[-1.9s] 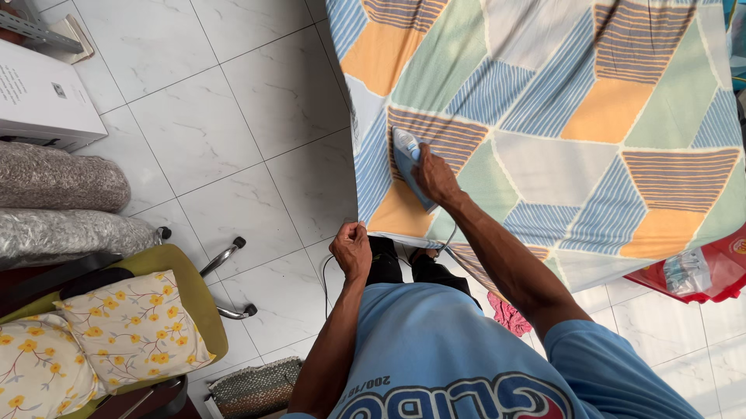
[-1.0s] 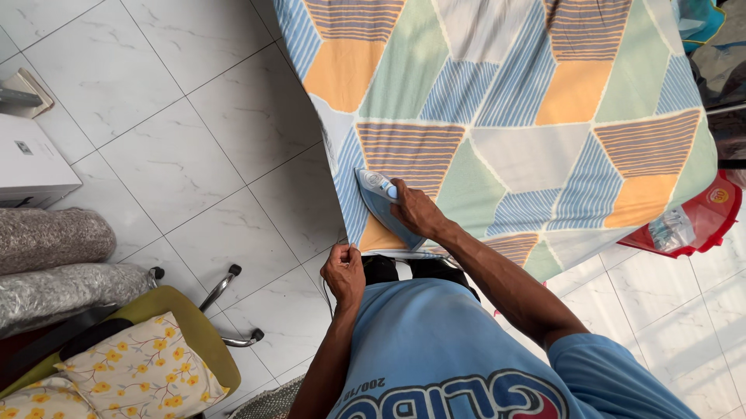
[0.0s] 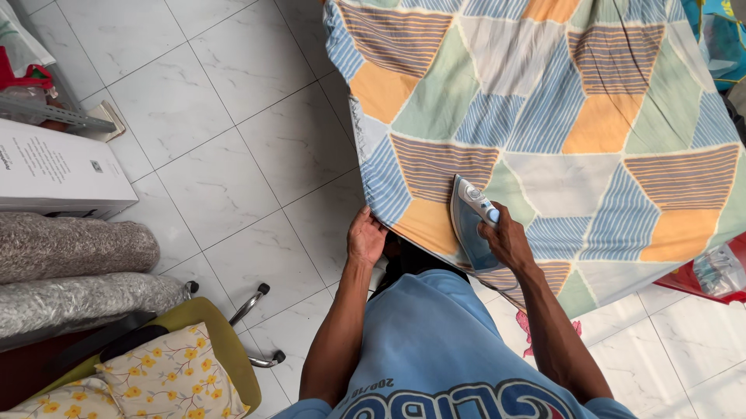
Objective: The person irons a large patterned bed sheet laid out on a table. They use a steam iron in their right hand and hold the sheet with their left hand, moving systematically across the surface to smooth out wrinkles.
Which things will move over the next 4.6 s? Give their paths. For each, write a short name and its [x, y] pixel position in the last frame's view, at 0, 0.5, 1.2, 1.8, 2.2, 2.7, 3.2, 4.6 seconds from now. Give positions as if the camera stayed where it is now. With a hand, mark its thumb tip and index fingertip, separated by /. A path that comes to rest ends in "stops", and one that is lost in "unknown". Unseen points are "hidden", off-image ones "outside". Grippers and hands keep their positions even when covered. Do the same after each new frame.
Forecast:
blue and white steam iron: [473, 223] [471, 208] [368, 220] [377, 214] [376, 209] [437, 173] [363, 201] [359, 159]
geometric patterned bed sheet: [539, 145] [534, 144] [491, 163] [492, 175] [495, 176] [493, 168] [496, 172] [472, 166]
left hand: [366, 208]/[375, 202] [346, 127]/[353, 124] [326, 220]/[326, 223] [322, 216]/[323, 221] [326, 217]/[326, 222] [333, 217]/[332, 221] [322, 221]/[320, 227] [317, 238]/[315, 244]
right hand: [480, 226]/[490, 206] [476, 211]/[486, 188] [380, 231]/[377, 203] [386, 216]/[383, 191] [387, 215]/[386, 191] [446, 167]/[453, 152] [372, 206]/[373, 185] [360, 155]/[367, 136]

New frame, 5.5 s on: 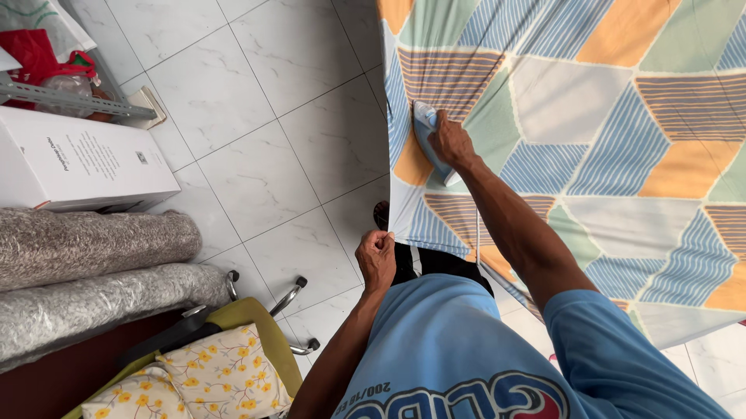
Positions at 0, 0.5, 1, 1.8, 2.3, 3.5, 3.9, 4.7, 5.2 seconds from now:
blue and white steam iron: [434, 142] [402, 189] [485, 148] [482, 195] [515, 185] [553, 89] [503, 139] [536, 120] [467, 158]
geometric patterned bed sheet: [571, 163] [569, 166] [579, 171] [589, 179] [584, 164] [573, 135] [563, 141] [587, 133] [610, 124]
left hand: [391, 235]/[387, 241] [377, 229]/[375, 236] [380, 227]/[379, 231] [393, 221]/[391, 227] [382, 220]/[383, 221] [363, 216]/[366, 215] [363, 197]/[367, 197] [372, 182]/[370, 177] [416, 154]/[415, 153]
right hand: [431, 136]/[440, 121] [405, 187]/[407, 168] [485, 149]/[494, 131] [477, 202]/[483, 182] [524, 181]/[534, 164] [563, 82]/[577, 64] [506, 138]/[520, 118] [548, 113]/[559, 108] [474, 164]/[483, 141]

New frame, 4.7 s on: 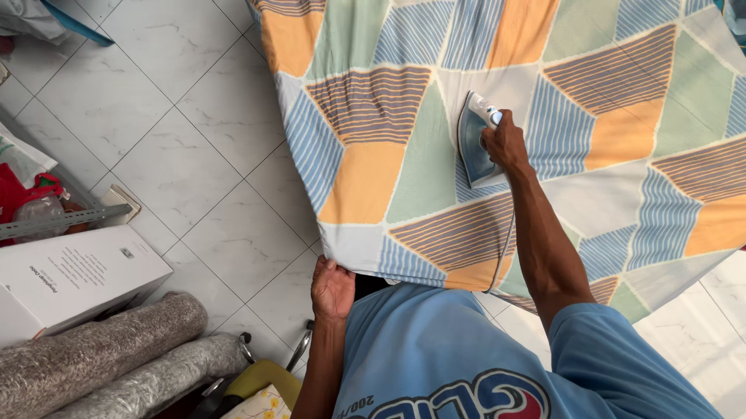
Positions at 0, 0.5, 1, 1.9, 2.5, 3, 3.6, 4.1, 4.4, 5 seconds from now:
blue and white steam iron: [479, 139] [421, 201] [444, 162] [383, 220] [411, 143] [383, 217] [428, 192] [466, 218] [525, 241] [458, 151]
geometric patterned bed sheet: [525, 151] [547, 131] [545, 125] [525, 140] [521, 146] [538, 144] [541, 148] [558, 167] [561, 168] [549, 156]
left hand: [334, 258]/[330, 254] [372, 210]/[371, 209] [364, 207]/[364, 206] [351, 230]/[350, 232] [351, 230]/[351, 233] [347, 230]/[346, 233] [350, 218]/[350, 221] [359, 215]/[357, 218] [363, 216]/[360, 218] [366, 216]/[365, 219]
right hand: [487, 129]/[498, 121] [430, 204]/[431, 180] [447, 158]/[452, 137] [390, 218]/[385, 196] [411, 135]/[411, 111] [389, 219]/[386, 196] [431, 190]/[433, 173] [470, 225]/[475, 202] [530, 249]/[538, 228] [465, 152]/[471, 131]

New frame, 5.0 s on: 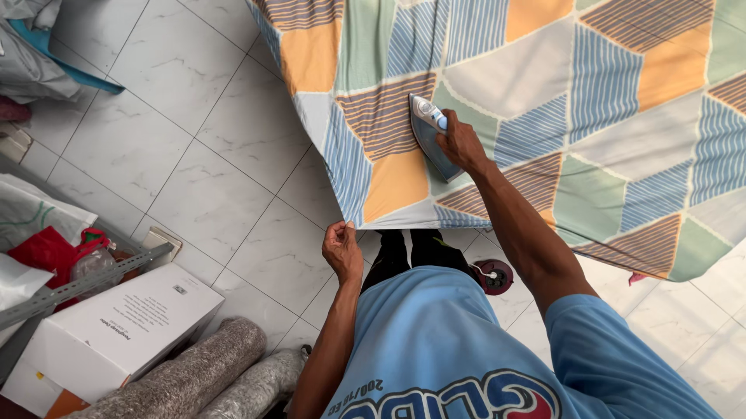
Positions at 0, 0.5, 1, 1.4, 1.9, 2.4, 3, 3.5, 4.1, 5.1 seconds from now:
blue and white steam iron: [434, 136] [370, 186] [379, 144] [413, 105] [476, 137] [437, 137] [335, 176] [324, 207] [313, 198] [340, 155]
geometric patterned bed sheet: [525, 126] [516, 120] [505, 111] [507, 107] [537, 97] [482, 108] [447, 129] [441, 129] [441, 133] [454, 123]
left hand: [350, 222]/[350, 225] [351, 222]/[350, 226] [358, 236]/[358, 237] [348, 232]/[348, 231] [307, 124]/[321, 119] [233, 156]/[235, 157] [265, 188]/[270, 192] [261, 194]/[267, 199] [252, 194]/[256, 198] [259, 191]/[263, 195]
right hand: [442, 136]/[443, 114] [372, 182]/[368, 160] [379, 141]/[380, 125] [419, 104]/[421, 80] [485, 139]/[498, 109] [442, 142]/[448, 109] [345, 179]/[335, 154] [332, 209]/[317, 188] [327, 210]/[312, 188] [346, 156]/[344, 132]

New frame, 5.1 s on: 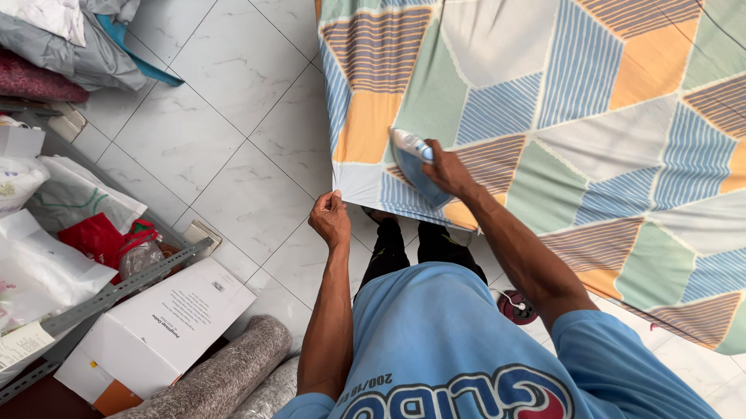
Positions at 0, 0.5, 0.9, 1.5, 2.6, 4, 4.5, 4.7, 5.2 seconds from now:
blue and white steam iron: [418, 165] [408, 160] [468, 111] [421, 168] [439, 197] [428, 175] [455, 115] [430, 132] [418, 157]
geometric patterned bed sheet: [548, 145] [543, 138] [545, 136] [554, 139] [567, 158] [584, 148] [572, 135] [567, 129] [568, 103]
left hand: [338, 192]/[339, 196] [336, 194]/[338, 199] [337, 192]/[340, 196] [341, 188]/[342, 192] [349, 180]/[350, 183] [364, 184]/[363, 187] [382, 201]/[382, 202] [378, 199]/[378, 197] [356, 174]/[367, 167]
right hand: [425, 167]/[425, 144] [415, 158]/[410, 142] [474, 116]/[475, 93] [426, 168]/[426, 148] [441, 206]/[438, 182] [432, 191]/[428, 164] [460, 111]/[467, 89] [435, 129]/[435, 104] [424, 152]/[423, 130]

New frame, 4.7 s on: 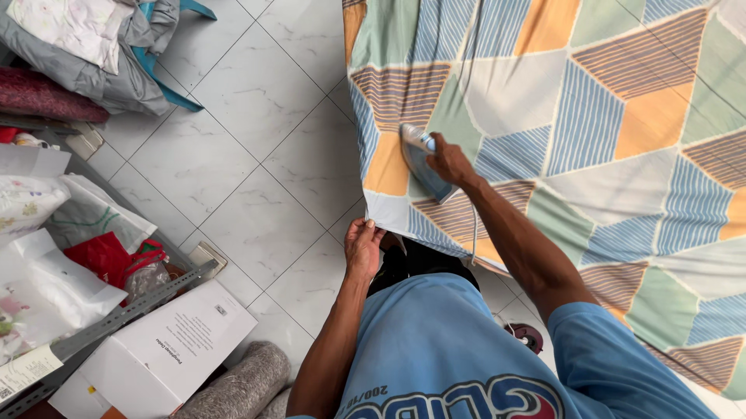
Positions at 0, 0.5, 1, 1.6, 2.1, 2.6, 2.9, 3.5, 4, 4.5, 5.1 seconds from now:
blue and white steam iron: [425, 162] [413, 185] [395, 169] [428, 111] [391, 125] [421, 65] [371, 111] [375, 133] [375, 144] [402, 155] [503, 122]
geometric patterned bed sheet: [554, 169] [555, 145] [543, 136] [555, 112] [552, 91] [530, 94] [534, 96] [525, 104] [528, 115] [553, 126] [588, 131]
left hand: [371, 223]/[370, 221] [351, 197]/[363, 191] [337, 185]/[350, 179] [346, 157]/[357, 153] [350, 132]/[356, 135] [341, 123]/[340, 127] [341, 132]/[338, 132] [334, 140]/[332, 140] [333, 138]/[329, 137] [328, 135]/[325, 133] [354, 119]/[362, 117]
right hand: [430, 160]/[432, 136] [418, 181]/[419, 159] [398, 168]/[398, 143] [430, 111]/[437, 89] [397, 128]/[397, 104] [422, 61]/[429, 40] [377, 110]/[375, 82] [381, 141]/[375, 124] [384, 150]/[376, 128] [405, 170]/[397, 145] [504, 126]/[515, 103]

